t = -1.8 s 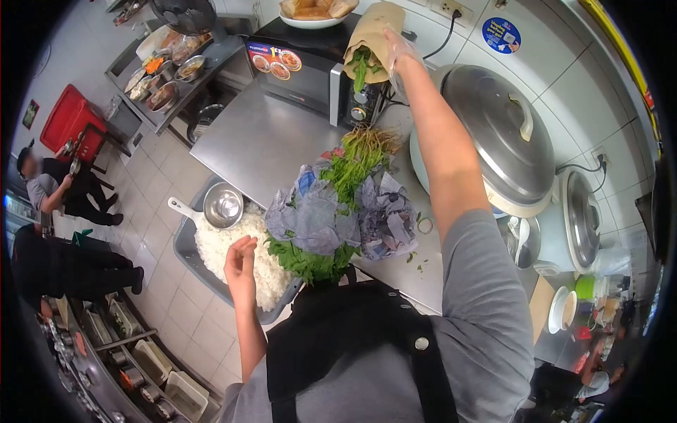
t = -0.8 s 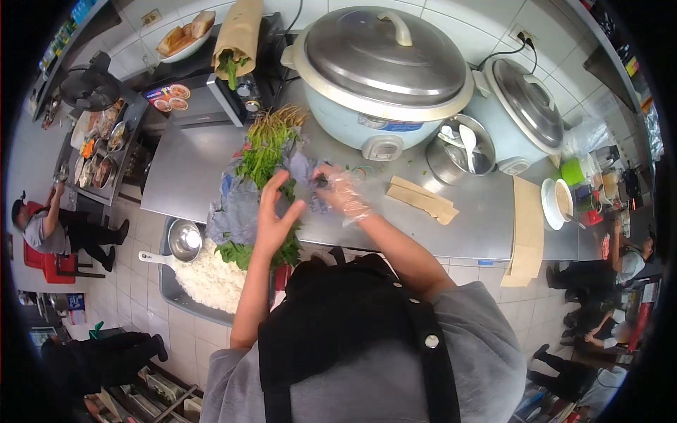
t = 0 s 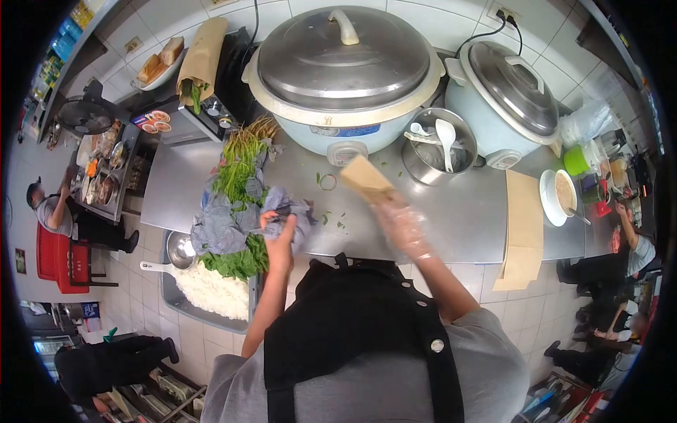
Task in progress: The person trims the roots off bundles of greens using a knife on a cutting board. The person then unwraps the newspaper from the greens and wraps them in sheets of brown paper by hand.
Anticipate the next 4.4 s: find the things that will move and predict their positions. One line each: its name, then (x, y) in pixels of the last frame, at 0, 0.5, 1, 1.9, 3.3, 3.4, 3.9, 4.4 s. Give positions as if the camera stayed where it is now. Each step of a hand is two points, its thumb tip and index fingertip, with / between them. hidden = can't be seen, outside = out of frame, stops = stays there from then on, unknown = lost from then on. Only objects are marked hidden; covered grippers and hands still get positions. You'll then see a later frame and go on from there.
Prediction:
crumpled loose newspaper: (287, 215) (271, 271) (252, 281) (271, 305) (227, 325) (225, 319) (266, 275) (332, 277)
folded scrap of brown paper: (368, 181) (270, 249) (273, 288) (272, 281) (255, 330) (254, 325) (290, 294) (331, 264)
green rubber band: (328, 182) (328, 182) (328, 183) (461, 216) stops
left hand: (293, 217)/(277, 210) (262, 239)/(254, 233) (262, 281)/(252, 275) (262, 277)/(247, 267) (242, 329)/(228, 325) (241, 323)/(227, 321) (280, 292)/(270, 281) (327, 258)/(332, 253)
right hand: (379, 208)/(377, 193) (337, 191)/(339, 189) (328, 178)/(331, 175) (397, 208)/(416, 186) (317, 201)/(303, 186) (329, 221)/(313, 210) (334, 227)/(338, 207) (329, 238)/(321, 227)

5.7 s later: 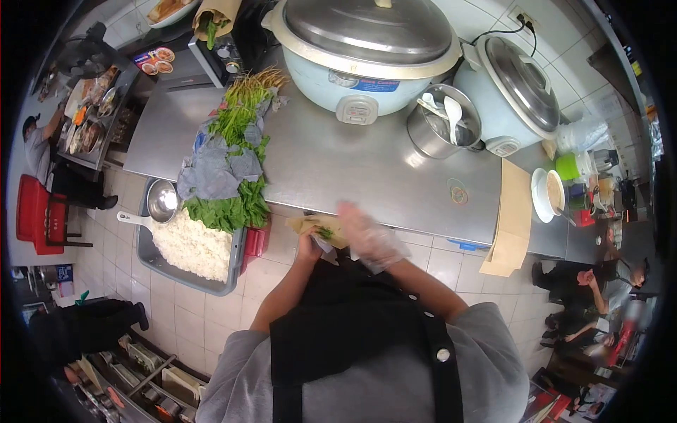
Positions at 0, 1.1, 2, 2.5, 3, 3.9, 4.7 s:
crumpled loose newspaper: (326, 247) (256, 275) (163, 365) (116, 334) (74, 290) (47, 250) (61, 299)
folded scrap of brown paper: (320, 228) (275, 287) (173, 364) (122, 334) (78, 293) (45, 255) (60, 301)
small green leaf scraps: (326, 233) (286, 280) (181, 357) (131, 332) (85, 292) hidden (64, 302)
left hand: (318, 226)/(323, 215) (268, 290)/(266, 278) (170, 369)/(164, 358) (119, 338)/(118, 331) (76, 295)/(76, 289) (46, 252)/(48, 247) (58, 303)/(60, 302)
right hand: (352, 228)/(343, 208) (241, 282)/(225, 276) (135, 358)/(137, 355) (89, 313)/(92, 312) (142, 233)/(142, 235) (46, 251)/(40, 254) (45, 254)/(42, 254)

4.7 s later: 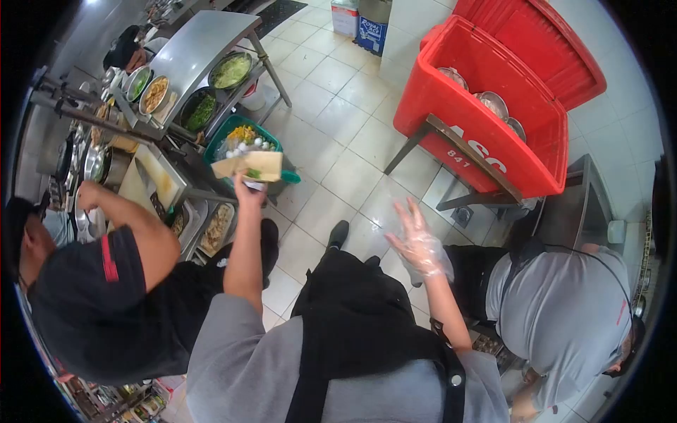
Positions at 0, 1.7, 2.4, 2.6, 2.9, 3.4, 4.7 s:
left hand: (243, 165)/(250, 158) (380, 372)/(380, 368) outside outside outside outside outside
right hand: (388, 233)/(398, 199) (307, 412)/(307, 406) (237, 377)/(238, 374) (236, 407)/(236, 405) outside outside outside

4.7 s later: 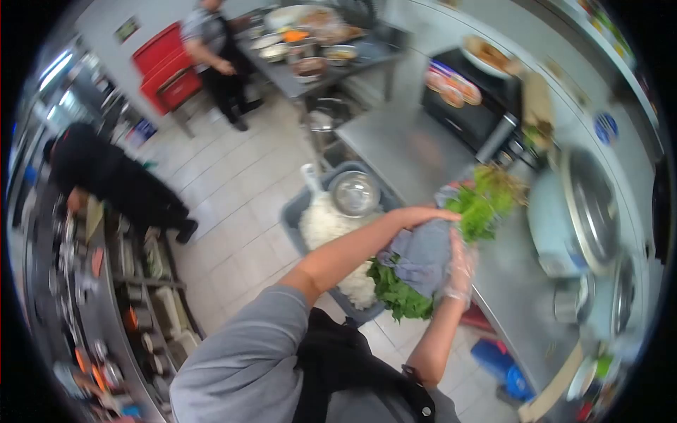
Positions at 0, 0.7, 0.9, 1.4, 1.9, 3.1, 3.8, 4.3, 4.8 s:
bundle of greens in newspaper: (436, 243) (196, 182) (183, 170) (158, 145) (148, 120) (126, 128) (114, 155) stops
large kitchen knife: hidden hidden hidden hidden hidden hidden (92, 173) (92, 173) (103, 155)
left hand: (457, 213)/(459, 213) (174, 163)/(187, 152) (166, 156)/(177, 152) (145, 137)/(152, 140) (138, 120)/(144, 121) (118, 129)/(122, 129) (105, 152)/(107, 154) stops
right hand: (450, 233)/(461, 225) (177, 171)/(197, 155) (161, 161)/(177, 147) (143, 137)/(148, 130) (137, 109)/(141, 105) (117, 113)/(119, 117) (106, 152)/(106, 156) (98, 176)/(98, 179) (108, 150)/(107, 152)

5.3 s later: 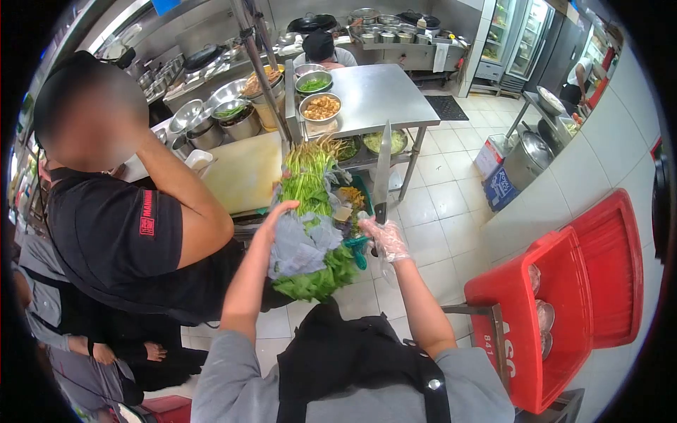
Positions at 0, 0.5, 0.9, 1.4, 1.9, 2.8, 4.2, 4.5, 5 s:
bundle of greens in newspaper: (307, 224) (264, 198) (245, 180) (241, 185) (241, 184) (240, 184) (230, 180) (230, 182) (250, 241)
large kitchen knife: (382, 180) (330, 184) (337, 194) (323, 180) (292, 172) (283, 173) (292, 176) (269, 164) (258, 169)
left hand: (294, 199)/(303, 201) (259, 187)/(264, 179) (247, 173)/(250, 157) (250, 192)/(252, 162) (276, 191)/(269, 150) (268, 183)/(269, 161) (250, 164)/(241, 141) (239, 159)/(224, 144) (244, 218)/(208, 214)
right hand: (361, 221)/(368, 224) (305, 215)/(311, 214) (328, 229)/(330, 234) (328, 216)/(336, 203) (302, 215)/(306, 186) (290, 204)/(294, 183) (301, 212)/(304, 191) (281, 191)/(276, 173) (254, 225)/(250, 219)

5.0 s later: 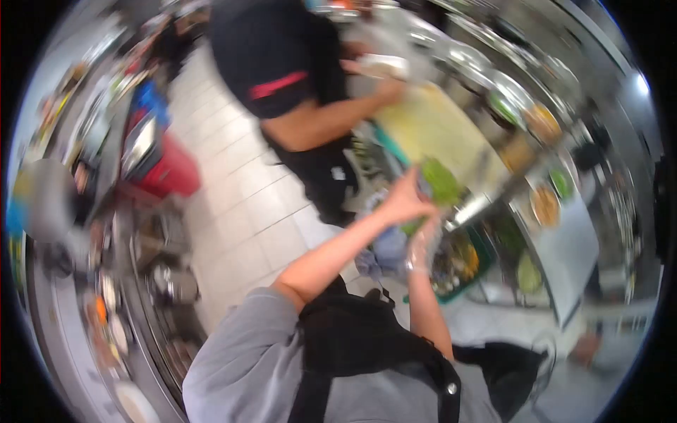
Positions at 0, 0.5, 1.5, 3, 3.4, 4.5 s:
bundle of greens in newspaper: (407, 217) (210, 218) (145, 127) (120, 78) (113, 107) (116, 115)
left hand: (432, 207)/(416, 159) (211, 210)/(190, 194) (142, 106)/(134, 112) (117, 131)/(115, 131) (112, 133)/(112, 134) (110, 128)/(111, 127)
right hand: (425, 212)/(427, 201) (222, 209)/(228, 196) (152, 131)/(154, 118) (121, 77)/(116, 77) (113, 109)/(105, 115) (116, 119)/(107, 123)

